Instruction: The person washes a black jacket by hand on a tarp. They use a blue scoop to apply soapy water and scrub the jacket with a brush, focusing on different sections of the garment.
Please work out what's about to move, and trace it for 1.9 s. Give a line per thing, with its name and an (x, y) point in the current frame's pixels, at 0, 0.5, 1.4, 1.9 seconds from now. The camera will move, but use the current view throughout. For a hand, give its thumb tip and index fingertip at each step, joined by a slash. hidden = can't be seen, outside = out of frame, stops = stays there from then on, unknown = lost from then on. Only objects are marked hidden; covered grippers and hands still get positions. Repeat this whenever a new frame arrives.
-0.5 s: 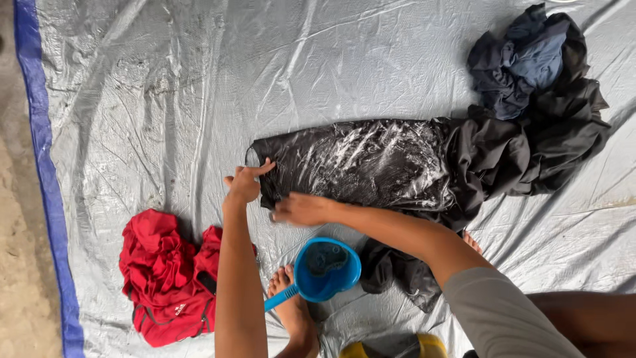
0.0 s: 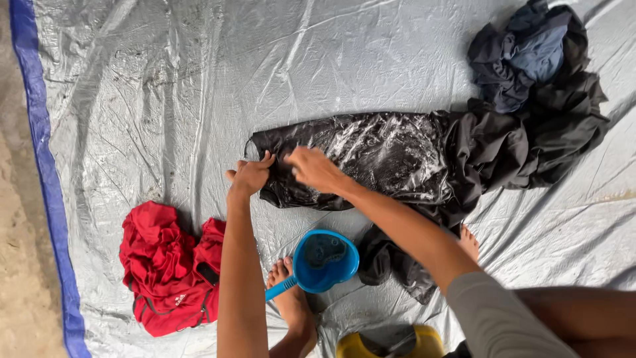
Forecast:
small scrub brush: (294, 162) (351, 168) (291, 224) (313, 145)
left hand: (267, 170)/(281, 152) (282, 194)/(276, 152) stops
right hand: (282, 184)/(283, 179) (338, 180)/(339, 162) (288, 226)/(284, 220) (297, 155)/(294, 140)

